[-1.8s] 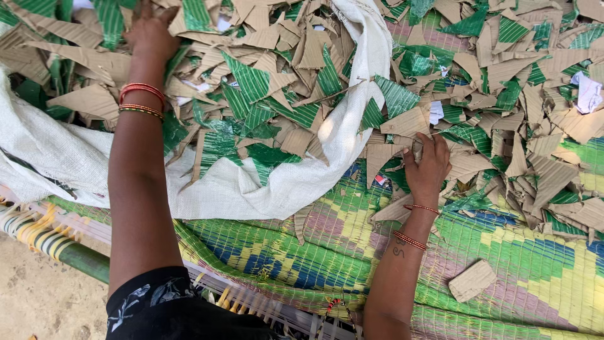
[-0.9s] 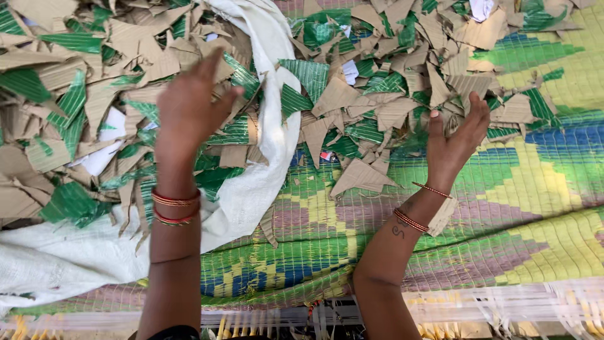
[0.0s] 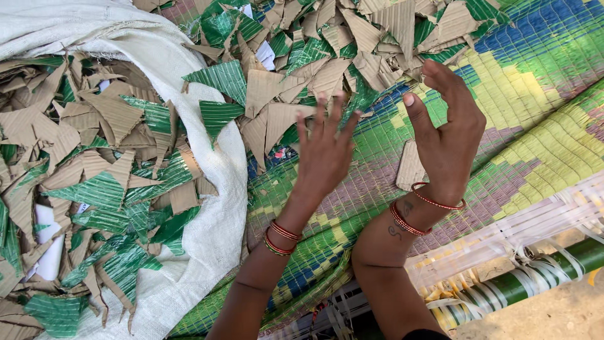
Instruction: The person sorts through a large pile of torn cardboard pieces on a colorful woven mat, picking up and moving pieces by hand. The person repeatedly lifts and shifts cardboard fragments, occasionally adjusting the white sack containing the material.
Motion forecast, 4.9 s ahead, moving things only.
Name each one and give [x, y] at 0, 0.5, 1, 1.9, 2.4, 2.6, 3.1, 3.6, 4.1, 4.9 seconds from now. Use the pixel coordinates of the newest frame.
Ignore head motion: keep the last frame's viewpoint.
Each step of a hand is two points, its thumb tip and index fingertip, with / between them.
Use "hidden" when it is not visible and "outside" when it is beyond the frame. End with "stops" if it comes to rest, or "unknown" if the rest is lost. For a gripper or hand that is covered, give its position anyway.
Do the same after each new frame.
small rectangular cardboard piece: [412, 166] [371, 136] hidden hidden hidden hidden hidden hidden hidden hidden
bunch of brown and green cardboard scraps: hidden hidden [297, 104] [272, 100] [270, 99] [273, 101] [3, 176] [63, 177] hidden hidden
bunch of brown and green cardboard scraps: hidden hidden hidden hidden hidden hidden hidden [316, 126] [309, 108] [285, 82]
left hand: [352, 146]/[357, 113] [355, 150]/[363, 142] [296, 149]/[270, 101] [295, 129]/[253, 94] [276, 128]/[220, 93] [273, 127]/[236, 96] [76, 192]/outside [317, 136]/[276, 84] [325, 135]/[321, 96] [268, 96]/[252, 85]
right hand: [403, 94]/[429, 72] [382, 79]/[396, 64] [319, 102]/[357, 66] [291, 107]/[297, 85] [288, 119]/[304, 95] [287, 122]/[300, 94] [311, 94]/[319, 78] [380, 62]/[417, 47] [334, 91]/[344, 74] [344, 71]/[347, 56]

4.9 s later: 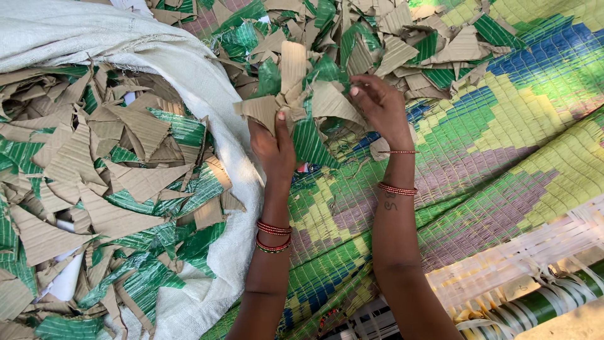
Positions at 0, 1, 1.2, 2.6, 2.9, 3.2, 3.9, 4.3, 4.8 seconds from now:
white woven sack: [132, 184] [132, 184] [132, 184] [132, 184] [132, 184] [132, 184] outside outside [102, 229]
bunch of brown and green cardboard scraps: [300, 99] [268, 132] [253, 145] hidden hidden hidden hidden hidden hidden
handful of brown and green cardboard scraps: hidden hidden hidden [300, 108] [295, 120] [292, 135] hidden hidden hidden
left hand: [281, 112]/[265, 101] [306, 128]/[282, 102] [295, 127]/[279, 109] [114, 291]/[127, 266] outside/[192, 331] outside outside outside [258, 320]/[242, 293]
right hand: [356, 89]/[358, 74] [305, 127]/[292, 97] [290, 135]/[305, 84] [306, 155]/[294, 117] [308, 140]/[293, 127] [308, 154]/[304, 143] unknown

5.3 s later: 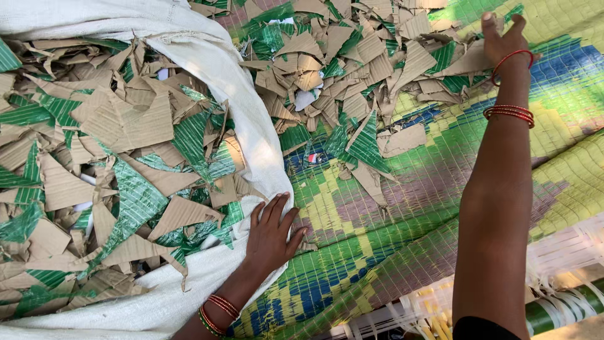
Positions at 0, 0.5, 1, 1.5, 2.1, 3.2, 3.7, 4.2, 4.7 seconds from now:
bunch of brown and green cardboard scraps: hidden hidden hidden hidden hidden [332, 132] [342, 106] [317, 114] [128, 129]
left hand: [303, 229]/[296, 209] [304, 226]/[297, 206] [307, 230]/[299, 209] [307, 229]/[300, 207] [307, 223]/[298, 203] [330, 176]/[320, 158] [332, 135]/[308, 109] [316, 127]/[312, 125] [147, 146]/[154, 149]
right hand: [481, 21]/[519, 9] [343, 117]/[331, 86] [386, 14]/outside [380, 3]/outside [406, 98]/[399, 75] [342, 136]/[343, 98] [363, 101]/[371, 83] [321, 120]/[331, 114] [336, 104]/[343, 96]

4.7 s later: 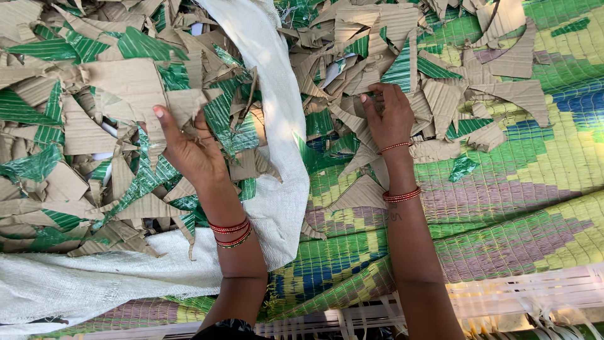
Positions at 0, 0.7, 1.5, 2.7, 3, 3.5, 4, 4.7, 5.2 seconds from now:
bunch of brown and green cardboard scraps: hidden hidden [360, 99] [360, 103] [361, 103] [367, 105] [368, 109] [360, 88] [327, 92]
left hand: [162, 112]/[169, 115] [157, 116]/[152, 89] [359, 142]/[343, 100] [335, 146]/[343, 96] [365, 175]/[370, 118] [344, 130]/[345, 126] [364, 168]/[352, 115] [335, 118]/[331, 119] [345, 127]/[340, 126]
right hand: [363, 97]/[373, 89] [369, 97]/[375, 87] [347, 128]/[374, 80] [350, 136]/[364, 90] [364, 126]/[371, 83] [386, 94]/[391, 81] [362, 119]/[391, 74] [397, 99]/[404, 75] [338, 130]/[335, 109]

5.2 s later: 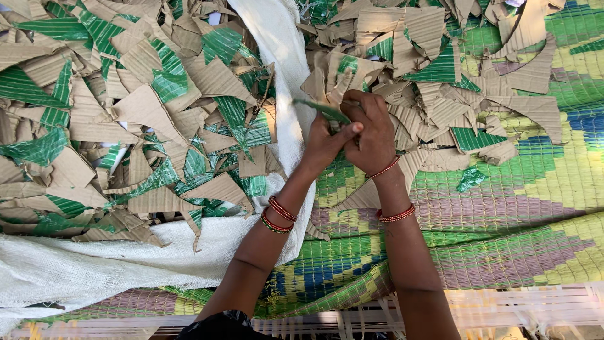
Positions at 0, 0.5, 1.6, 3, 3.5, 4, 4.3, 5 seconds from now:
bunch of brown and green cardboard scraps: [338, 87] [291, 89] hidden hidden hidden hidden hidden hidden
bunch of brown and green cardboard scraps: hidden hidden [370, 111] [366, 108] [360, 107] [335, 89] [328, 100] [75, 110]
left hand: [353, 124]/[348, 123] [284, 102]/[291, 95] [363, 145]/[353, 96] [346, 119]/[334, 132] [352, 124]/[331, 133] [321, 103]/[334, 106] [334, 111]/[336, 118] [148, 123]/[146, 82]
right hand: [346, 127]/[345, 105] [384, 105]/[394, 81] [379, 117]/[414, 77] [361, 128]/[398, 76] [385, 123]/[383, 89] [359, 118]/[356, 93] [337, 134]/[343, 98] [363, 115]/[372, 88]

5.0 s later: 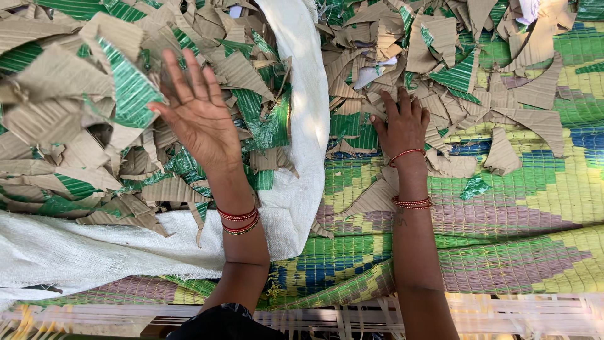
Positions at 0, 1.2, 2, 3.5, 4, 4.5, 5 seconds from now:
bunch of brown and green cardboard scraps: [90, 90] [108, 109] stops
bunch of brown and green cardboard scraps: hidden [412, 123] [449, 150] [409, 112] [407, 108] [382, 97] [371, 101]
left hand: [165, 107]/[165, 66] [368, 153]/[377, 112] [407, 221]/[434, 188] [374, 147]/[385, 106] [366, 135]/[380, 105] [362, 113]/[353, 125] [372, 117]/[370, 109]
right hand: [373, 116]/[384, 90] [414, 121]/[450, 91] [532, 121]/[544, 103] [429, 114]/[473, 81] [445, 105]/[457, 100] [432, 104]/[433, 91] [408, 119]/[384, 103]

